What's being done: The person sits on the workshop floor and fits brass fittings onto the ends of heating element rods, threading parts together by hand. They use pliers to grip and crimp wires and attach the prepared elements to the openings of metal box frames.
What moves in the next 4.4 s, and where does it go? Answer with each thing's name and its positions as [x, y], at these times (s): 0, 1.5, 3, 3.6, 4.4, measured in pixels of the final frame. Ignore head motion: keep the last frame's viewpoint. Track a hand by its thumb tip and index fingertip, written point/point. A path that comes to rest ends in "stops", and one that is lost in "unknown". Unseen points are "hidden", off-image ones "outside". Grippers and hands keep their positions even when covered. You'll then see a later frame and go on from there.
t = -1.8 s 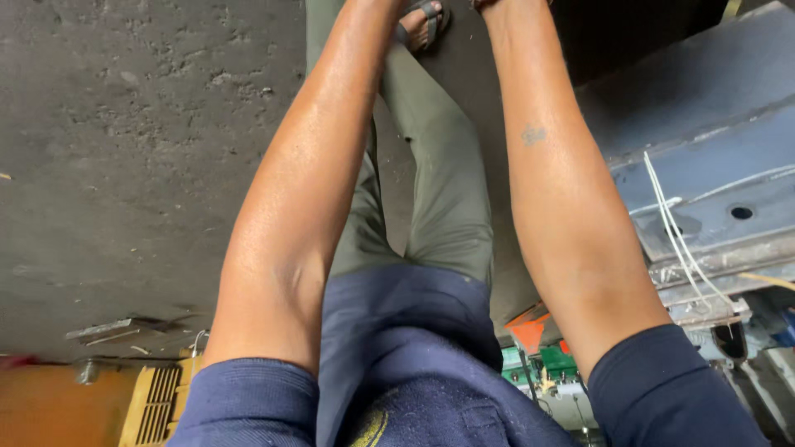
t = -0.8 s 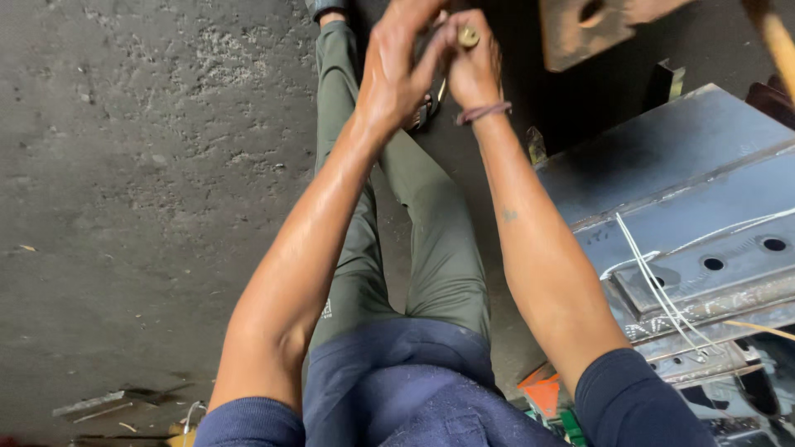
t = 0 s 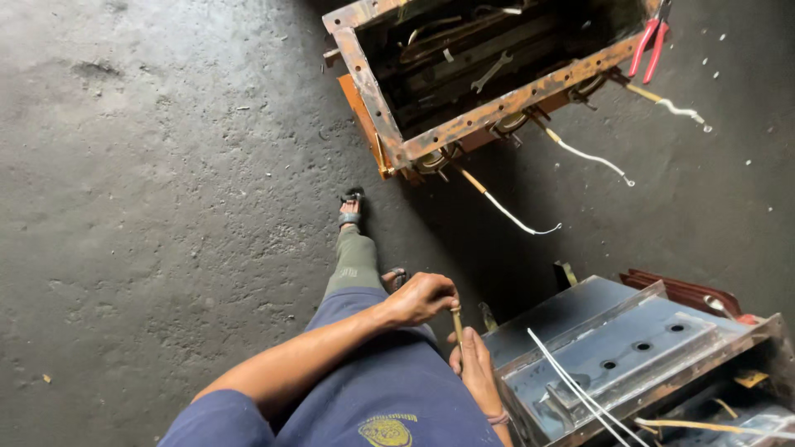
brass flanged terminal stud: [458, 328] [459, 290] [455, 295] [508, 306] [512, 253]
left hand: [453, 301]/[452, 299] [466, 268]/[462, 270] [463, 267]/[470, 267] [517, 246]/[523, 243] [517, 221]/[521, 220]
right hand: [459, 331]/[456, 338] [452, 307]/[451, 312] [451, 301]/[439, 310] [504, 284]/[497, 312] [515, 237]/[498, 234]

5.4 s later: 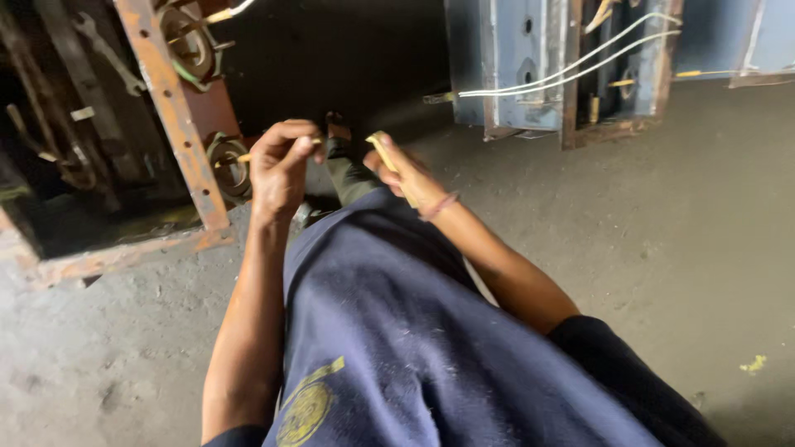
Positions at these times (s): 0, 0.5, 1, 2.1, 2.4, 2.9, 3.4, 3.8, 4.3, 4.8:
white wire lead with tan sleeve: [276, 149] [281, 157] [270, 160] [270, 165] [272, 164] [276, 163] [279, 163] [276, 164] [279, 156] [278, 152]
small brass bolt: [316, 142] [362, 149] [364, 150] [362, 149] [361, 148] [364, 147] [361, 151] [363, 144] stops
left hand: [309, 136]/[312, 134] [359, 150]/[362, 143] [361, 151]/[363, 145] [357, 150]/[346, 118] [358, 147]/[342, 109] [350, 145]/[350, 123] [358, 148]/[363, 139] [362, 148]/[366, 135] stops
right hand: [390, 144]/[375, 171] [384, 167]/[387, 159] [387, 160]/[390, 152] [382, 152]/[383, 168] [380, 152]/[384, 167] [381, 152]/[385, 168] [381, 150]/[381, 168] [401, 161]/[406, 189] [423, 152]/[417, 175] [420, 152]/[418, 173]

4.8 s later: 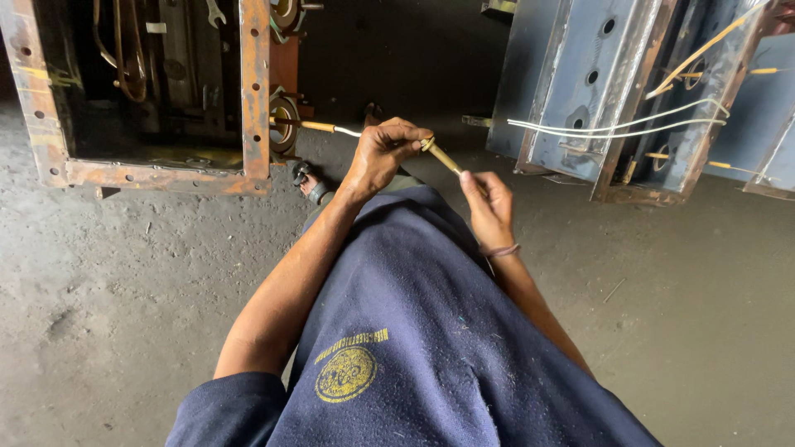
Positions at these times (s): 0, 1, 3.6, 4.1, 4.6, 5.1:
brass flanged terminal stud: [443, 159] [432, 150] [387, 148] [362, 138] [337, 127] [312, 117]
white wire lead with tan sleeve: [349, 132] [320, 115] [345, 134] [323, 129] [302, 124] [281, 119]
right hand: [472, 170]/[462, 189] [449, 158]/[458, 178] [381, 143]/[385, 126] [387, 151]/[392, 146] [395, 233]/[399, 226] [437, 271]/[450, 268]

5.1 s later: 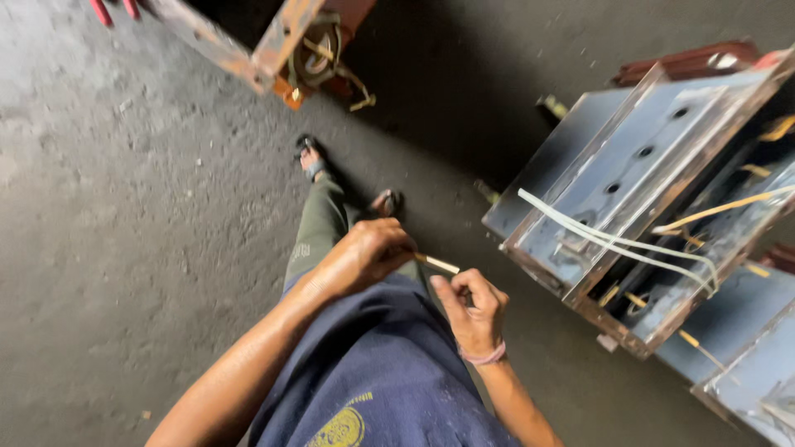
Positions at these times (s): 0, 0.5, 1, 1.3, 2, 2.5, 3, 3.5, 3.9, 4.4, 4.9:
brass flanged terminal stud: [437, 263] [453, 230] [412, 214] [410, 220] [432, 156] [521, 103] [538, 70] [518, 57] [534, 53] [531, 49] [540, 60]
left hand: [414, 260]/[415, 251] [439, 213]/[447, 207] [406, 188]/[412, 182] [389, 182]/[399, 177] [402, 119]/[416, 110] [497, 70]/[501, 64] [544, 32]/[557, 23] [522, 33]/[538, 21] [530, 21]/[544, 14] [533, 17]/[546, 3] outside
right hand: [434, 274]/[446, 279] [458, 240]/[451, 260] [412, 221]/[417, 232] [404, 221]/[405, 229] [433, 161]/[442, 173] [528, 105]/[527, 110] [532, 90]/[519, 107] [511, 79]/[506, 102] [538, 66]/[516, 88] [514, 73]/[527, 87] [551, 21]/[522, 34]

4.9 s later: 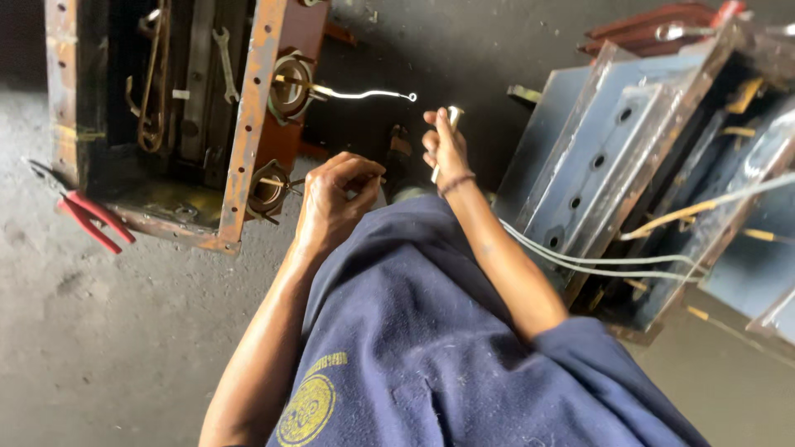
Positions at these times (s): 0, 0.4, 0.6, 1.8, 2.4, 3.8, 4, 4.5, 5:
brass flanged terminal stud: [446, 140] [395, 104] [347, 98] [340, 109] [313, 114] [389, 129] [391, 127] [399, 123] [397, 120]
white wire lead with tan sleeve: [356, 94] [336, 86] [315, 103] [315, 107] [299, 109] [321, 107] [317, 110] stops
small brass bolt: [380, 180] [342, 173] [320, 168] [313, 126] [286, 134] hidden hidden hidden [366, 119]
left hand: [376, 181]/[381, 169] [337, 194]/[339, 181] [320, 186]/[323, 175] [304, 127]/[306, 115] [277, 133]/[279, 123] [357, 119]/[360, 107] [358, 119]/[360, 106] [363, 119]/[365, 108] [359, 119]/[350, 90]
right hand: [442, 111]/[426, 121] [388, 72]/[369, 76] [335, 102]/[325, 105] [320, 119]/[314, 120] [293, 128]/[291, 129] [393, 133]/[393, 124] [388, 131]/[389, 122] [402, 117]/[400, 125] [396, 110]/[403, 128]

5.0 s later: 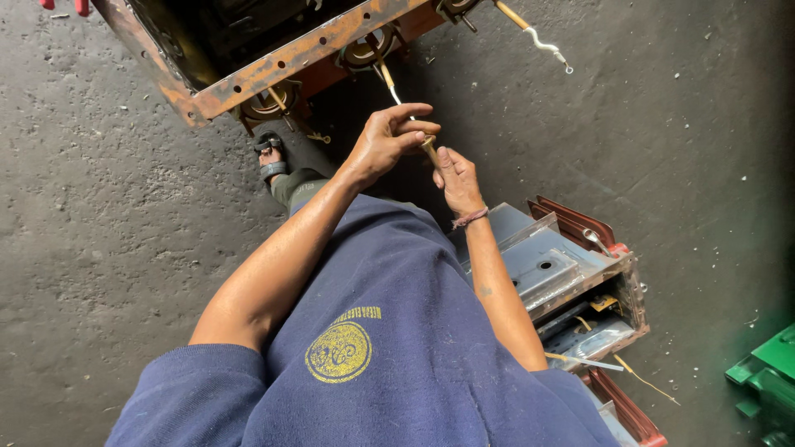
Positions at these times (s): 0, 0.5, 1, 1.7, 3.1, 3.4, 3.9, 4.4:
brass flanged terminal stud: [434, 155] [428, 156] [431, 158] [435, 172] [432, 169] [434, 165] [436, 174] [433, 184]
left hand: [423, 133]/[430, 107] [421, 135]/[426, 129] [422, 123]/[430, 122] [423, 131]/[432, 127] [421, 135]/[429, 130] [425, 131]/[432, 131] [431, 139]/[437, 140] [432, 156]/[437, 154]
right hand: [442, 149]/[431, 164] [437, 153]/[432, 162] [438, 152]/[432, 166] [459, 186]/[447, 191] [454, 179]/[438, 202] [453, 170]/[444, 199] [448, 168]/[452, 204] [440, 171]/[428, 191]

